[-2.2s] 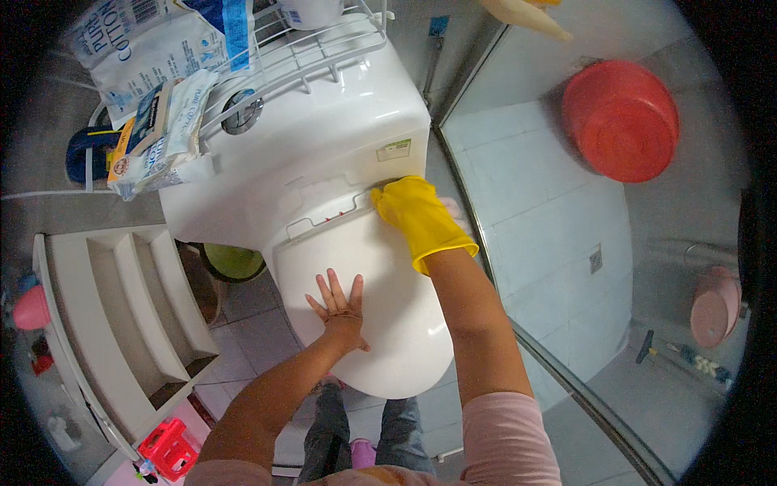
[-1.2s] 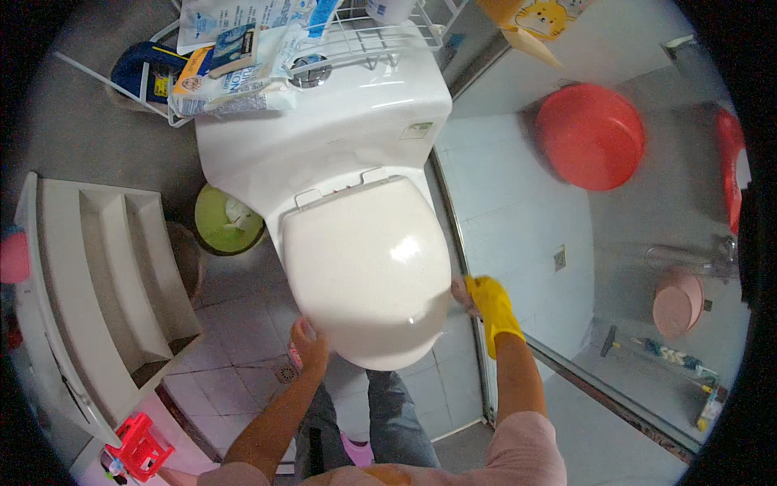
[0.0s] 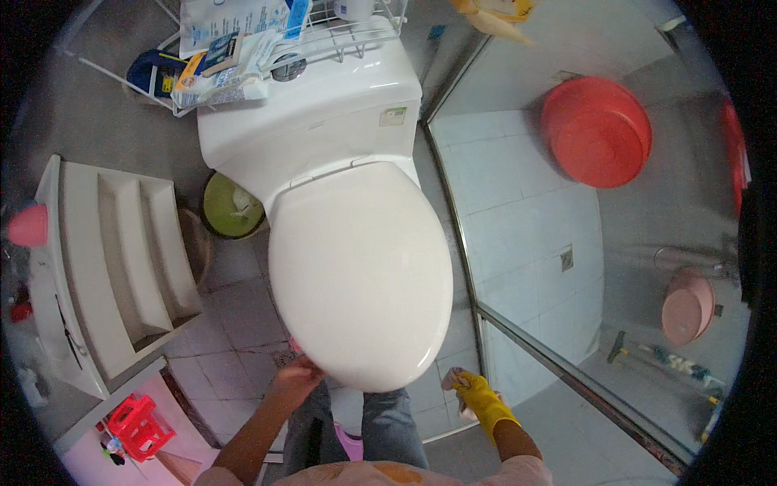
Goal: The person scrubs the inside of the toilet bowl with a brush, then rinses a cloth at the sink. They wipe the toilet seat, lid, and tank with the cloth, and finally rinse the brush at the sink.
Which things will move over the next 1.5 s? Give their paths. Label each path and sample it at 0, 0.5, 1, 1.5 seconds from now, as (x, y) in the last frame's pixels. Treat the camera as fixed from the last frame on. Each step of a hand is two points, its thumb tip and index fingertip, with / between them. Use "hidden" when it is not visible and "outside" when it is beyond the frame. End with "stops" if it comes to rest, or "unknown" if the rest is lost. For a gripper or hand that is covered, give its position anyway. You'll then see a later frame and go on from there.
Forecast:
pink cloth: (454, 383) (427, 357) (425, 357) (446, 362)
white toilet lid: (361, 273) (308, 123) (300, 112) (300, 112)
white toilet seat: hidden (358, 263) (356, 266) (361, 282)
left hand: (307, 366)/(314, 355) (177, 170)/(188, 166) (371, 338)/(369, 323) (352, 399)/(359, 361)
right hand: (457, 381)/(451, 375) (430, 357)/(432, 342) (429, 359)/(431, 343) (450, 367)/(454, 352)

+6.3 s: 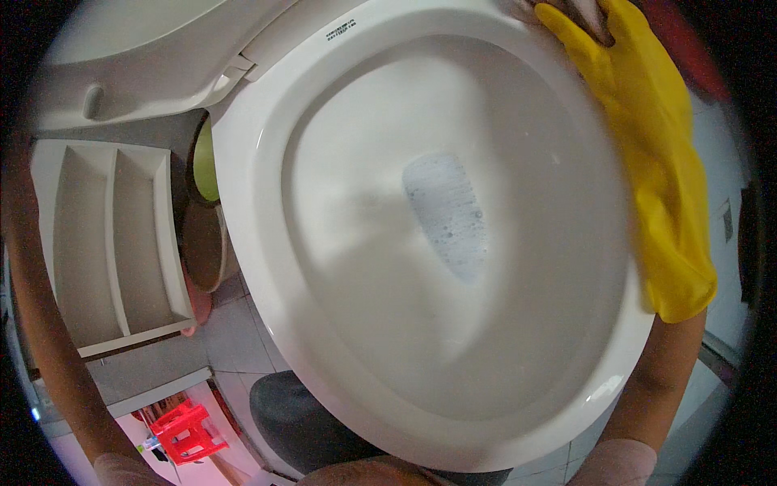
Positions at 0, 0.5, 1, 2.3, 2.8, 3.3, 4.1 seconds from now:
pink cloth: (580, 15) (559, 1) outside (461, 30) (215, 214) (186, 345) (244, 353)
right hand: (542, 8)/outside (533, 4)/outside (572, 1)/outside outside (99, 79)/(210, 26) (185, 392)/(190, 318) (204, 449)/(204, 408)

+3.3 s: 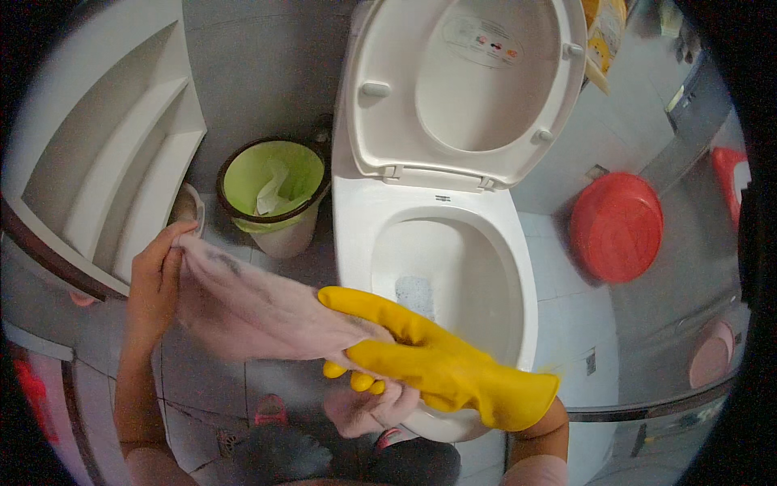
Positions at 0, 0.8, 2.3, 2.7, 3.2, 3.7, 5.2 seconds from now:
pink cloth: (277, 322) (299, 352) (349, 257) (363, 250) (359, 258) (354, 265) (364, 239)
left hand: (188, 252)/(198, 236) (239, 321)/(236, 303) (366, 179)/(372, 169) (379, 176)/(386, 171) (357, 206)/(352, 198) (344, 191)/(338, 180) (364, 183)/(345, 168)
right hand: (357, 347)/(335, 300) (332, 413)/(321, 377) (359, 323)/(354, 296) (369, 303)/(361, 285) (371, 319)/(363, 295) (378, 298)/(365, 293) (388, 217)/(390, 205)

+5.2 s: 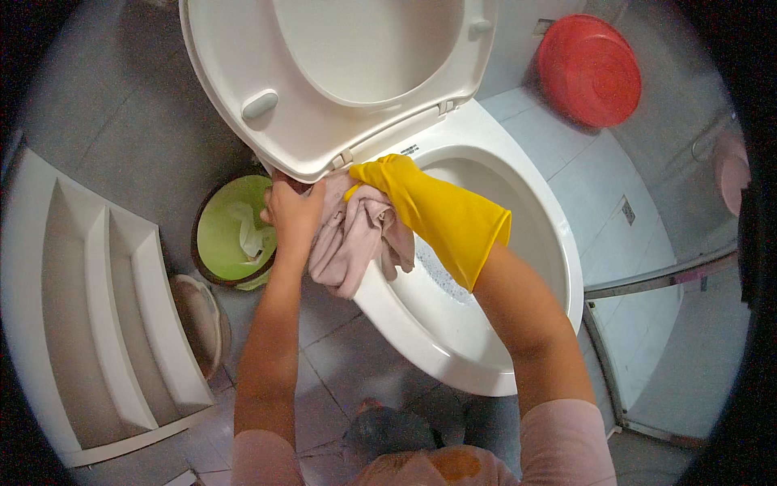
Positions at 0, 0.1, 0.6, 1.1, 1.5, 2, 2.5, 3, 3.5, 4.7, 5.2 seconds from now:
pink cloth: (354, 233) (355, 233) (356, 226) (374, 225) (379, 219) (399, 234) (416, 278) (532, 200) (527, 194) (463, 157) (448, 158)
left hand: (320, 180)/(294, 177) (319, 184)/(289, 166) (314, 177)/(293, 164) (346, 203)/(342, 179) (361, 203)/(344, 171) (376, 205)/(351, 167) (371, 207)/(350, 179) (480, 133)/(477, 118) (468, 126)/(458, 105) (428, 127)/(423, 120) (423, 134)/(426, 122)
right hand: (364, 199)/(359, 184) (362, 198)/(358, 185) (363, 190)/(358, 179) (361, 183)/(355, 173) (372, 188)/(362, 169) (409, 180)/(398, 181) (480, 288)/(454, 245) (577, 237)/(558, 216) (574, 215)/(560, 197) (460, 114)/(457, 109) (444, 119)/(447, 114)

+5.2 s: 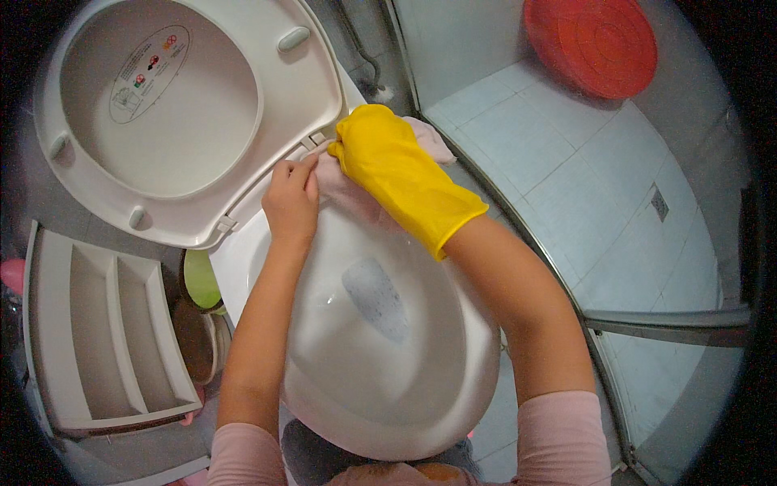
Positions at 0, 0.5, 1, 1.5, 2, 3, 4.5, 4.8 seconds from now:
pink cloth: (350, 188) (349, 189) (349, 183) (354, 184) (345, 169) (462, 359) (546, 352) outside
left hand: (310, 171)/(313, 157) (313, 168)/(320, 147) (314, 167)/(321, 144) (324, 168)/(329, 146) (328, 262)/(329, 234) (233, 375)/(231, 368) (164, 470)/(165, 463) outside
right hand: (337, 145)/(348, 135) (338, 140)/(347, 128) (334, 132)/(340, 124) (342, 124)/(349, 121) (349, 165)/(354, 152) (466, 333)/(481, 299) (506, 395)/(503, 383) outside

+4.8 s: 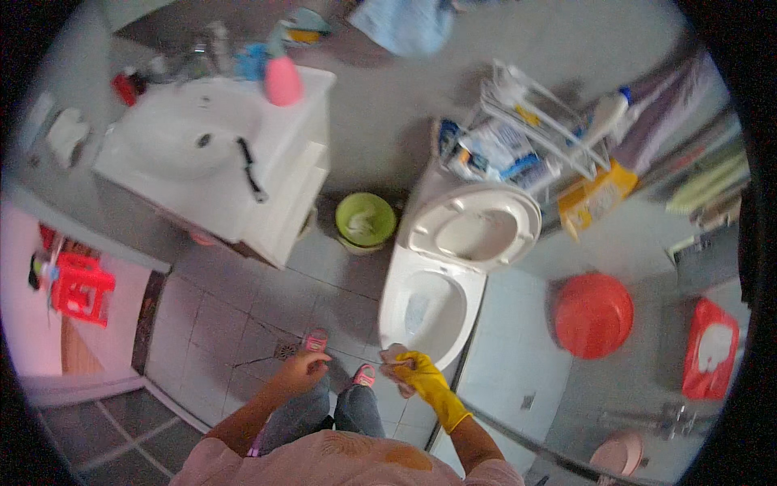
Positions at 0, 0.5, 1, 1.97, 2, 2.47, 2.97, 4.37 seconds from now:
pink cloth: (396, 364) (210, 397) (125, 370) (115, 193) (117, 193) (125, 172) (124, 170) (120, 167)
black-handled brush: (250, 169) (250, 169) (265, 159) (111, 179) (115, 174) (130, 160) (131, 155) (128, 151)
left hand: (325, 369)/(327, 359) (218, 394)/(211, 368) (116, 366)/(113, 354) (114, 193)/(114, 196) (115, 195)/(114, 196) (125, 172)/(123, 171) (121, 173)/(119, 166) (123, 167)/(120, 160)
right hand: (394, 368)/(396, 362) (194, 375)/(186, 360) (272, 184)/(285, 172) (197, 55)/(190, 69) (201, 52)/(194, 65) (207, 105)/(196, 116) (203, 142)/(198, 142) (226, 160)/(224, 165)

